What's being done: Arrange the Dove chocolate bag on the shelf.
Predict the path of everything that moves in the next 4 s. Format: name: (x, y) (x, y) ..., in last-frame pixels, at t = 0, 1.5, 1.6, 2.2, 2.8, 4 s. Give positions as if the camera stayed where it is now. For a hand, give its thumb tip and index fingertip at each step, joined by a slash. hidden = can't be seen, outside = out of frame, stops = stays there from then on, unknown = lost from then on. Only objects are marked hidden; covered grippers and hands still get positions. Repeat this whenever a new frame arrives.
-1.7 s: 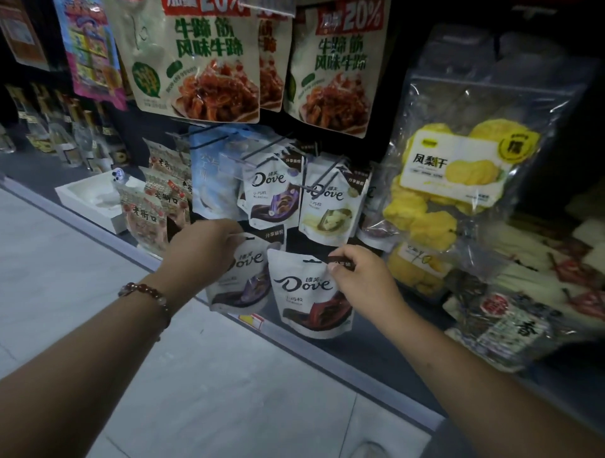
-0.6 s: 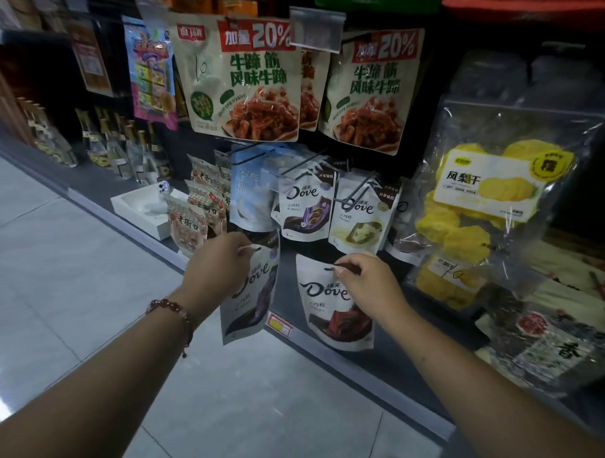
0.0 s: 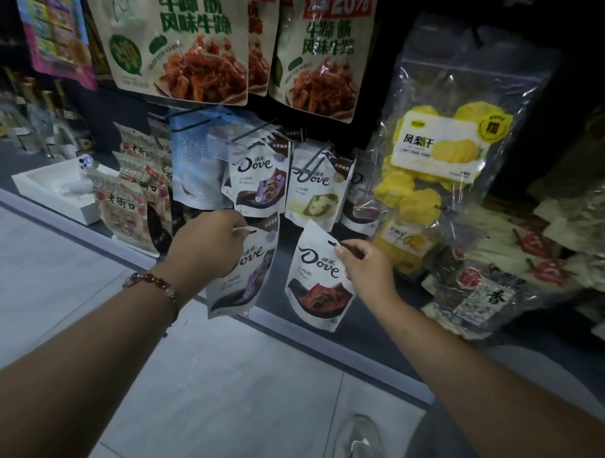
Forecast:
white and red Dove chocolate bag: (320, 279) (338, 243) (342, 230) (342, 224) (350, 217) (346, 222)
white and purple Dove chocolate bag: (246, 267) (292, 276) (285, 272) (286, 251) (287, 252) (253, 257)
left hand: (244, 223)/(244, 229) (294, 243)/(292, 243) (290, 234)/(288, 235) (292, 215)/(291, 214) (292, 221)/(289, 221) (244, 214)/(246, 216)
right hand: (338, 244)/(336, 244) (355, 217)/(353, 215) (361, 208)/(359, 210) (359, 201)/(364, 204) (364, 214)/(392, 207) (262, 227)/(271, 223)

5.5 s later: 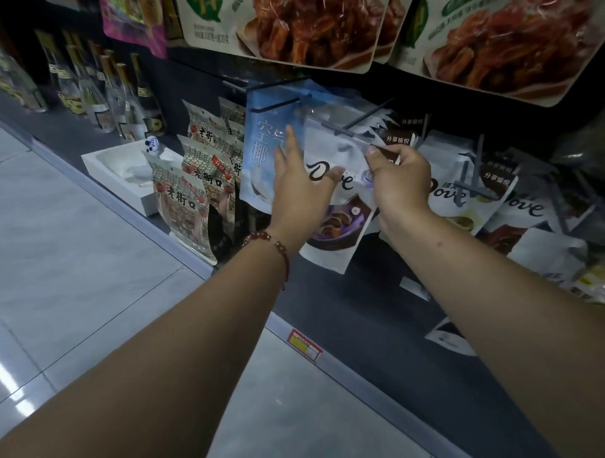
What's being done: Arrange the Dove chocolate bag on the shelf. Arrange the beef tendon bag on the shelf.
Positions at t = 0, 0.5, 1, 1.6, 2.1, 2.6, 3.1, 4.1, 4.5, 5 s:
beef tendon snack bag: (284, 24) (284, 24) (284, 24) (284, 24) outside outside outside outside outside outside
left hand: (341, 167)/(291, 126) (323, 216)/(290, 150) (368, 274)/(305, 89) outside outside outside outside outside outside outside
right hand: (369, 144)/(370, 151) (347, 218)/(380, 142) (400, 270)/(450, 127) outside outside outside unknown

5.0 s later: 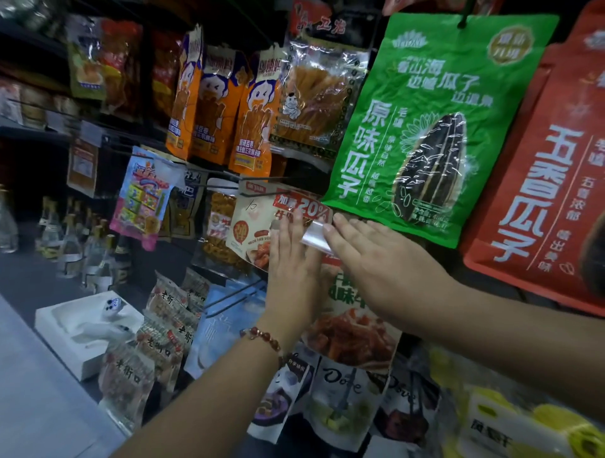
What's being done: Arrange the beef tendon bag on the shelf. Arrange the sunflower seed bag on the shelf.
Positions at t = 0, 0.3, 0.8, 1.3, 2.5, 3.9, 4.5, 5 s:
beef tendon snack bag: (340, 307) (334, 309) (329, 298) (342, 287) (334, 283) stops
green sunflower seed bag: (435, 128) (435, 128) (435, 128) (435, 128) (435, 128) (435, 128) (427, 107) (417, 137)
left hand: (328, 266)/(316, 222) (359, 329)/(349, 274) (322, 348)/(322, 284) (334, 322)/(341, 266) (201, 352)/(208, 294) outside (435, 52)/(440, 22) (398, 97)/(411, 45)
right hand: (360, 272)/(341, 236) (359, 270)/(332, 233) (369, 359)/(348, 293) (350, 329)/(358, 271) (278, 417)/(298, 326) unknown

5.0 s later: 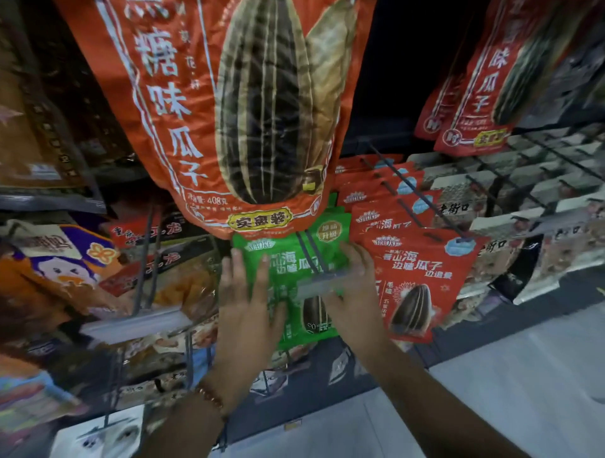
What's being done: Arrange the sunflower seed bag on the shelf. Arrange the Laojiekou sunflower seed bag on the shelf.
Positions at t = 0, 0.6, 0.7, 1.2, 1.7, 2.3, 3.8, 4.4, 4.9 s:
red sunflower seed bag: (416, 281) (416, 281) (416, 281) (416, 281) (416, 281) (401, 272) (399, 279) stops
left hand: (284, 303)/(263, 252) (286, 280)/(241, 259) (284, 279)/(239, 258) (288, 345)/(269, 293) (351, 381)/(357, 315) (414, 274)/(397, 233) (409, 308)/(374, 271) (452, 323)/(451, 284) (494, 297)/(489, 247)
right hand: (322, 279)/(329, 254) (310, 279)/(321, 261) (308, 278)/(318, 262) (311, 327)/(349, 270) (409, 334)/(424, 282) (427, 270)/(444, 218) (443, 274)/(444, 269) (504, 308)/(517, 264) (526, 270)/(539, 219)

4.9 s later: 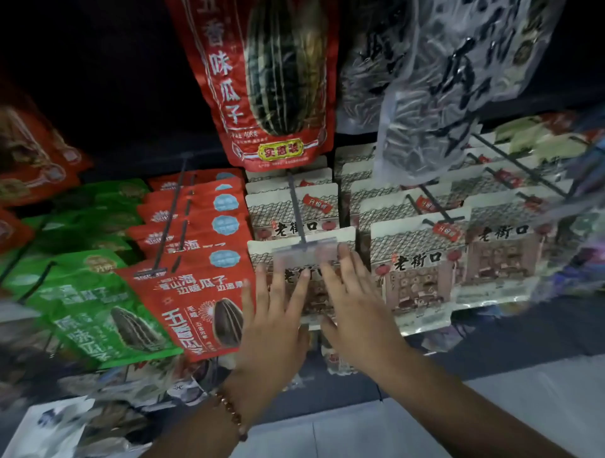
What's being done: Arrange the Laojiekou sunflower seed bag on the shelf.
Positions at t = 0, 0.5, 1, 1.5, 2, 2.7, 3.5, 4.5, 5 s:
cream Laojiekou sunflower seed bag: (304, 274) (302, 254) (301, 259) stops
cream Laojiekou sunflower seed bag: (506, 246) (506, 246) (506, 246) (506, 246) (506, 246) (506, 246) (506, 246) (508, 243) (488, 240)
left hand: (303, 335)/(299, 276) (306, 283)/(299, 239) (299, 292)/(264, 252) (299, 318)/(292, 266) (388, 336)/(390, 285) (406, 285)/(359, 246) (392, 307)/(387, 278) (536, 274)/(517, 228) (516, 269)/(498, 228)
right hand: (319, 307)/(323, 246) (311, 273)/(317, 222) (308, 266)/(328, 251) (307, 302)/(328, 249) (425, 304)/(446, 253) (449, 274)/(454, 244) (474, 298)/(478, 277) (577, 276)/(572, 222) (541, 249)/(549, 209)

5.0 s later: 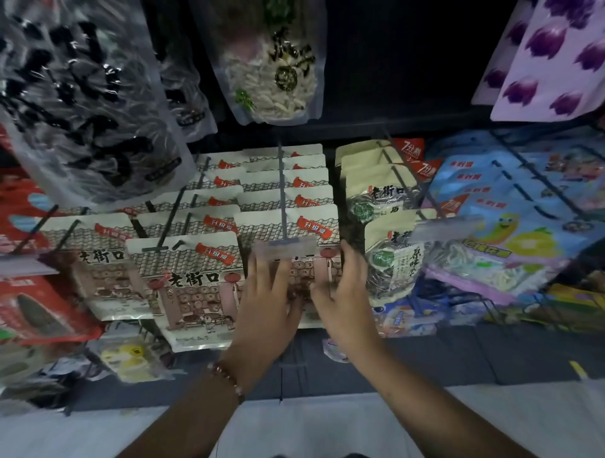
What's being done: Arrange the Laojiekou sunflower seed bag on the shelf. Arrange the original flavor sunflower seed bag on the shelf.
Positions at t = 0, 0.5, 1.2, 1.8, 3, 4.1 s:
pale yellow original flavor sunflower seed bag: (397, 255) (397, 255) (397, 255) (401, 251) (394, 215) (396, 222)
left hand: (298, 298)/(286, 255) (291, 317)/(279, 267) (353, 331)/(356, 279) (428, 314)/(424, 262) (407, 244)/(373, 204) (432, 321)/(442, 269)
right hand: (315, 282)/(338, 241) (311, 267)/(328, 253) (402, 319)/(415, 276) (478, 304)/(465, 260) (408, 237)/(440, 204) (504, 307)/(522, 261)

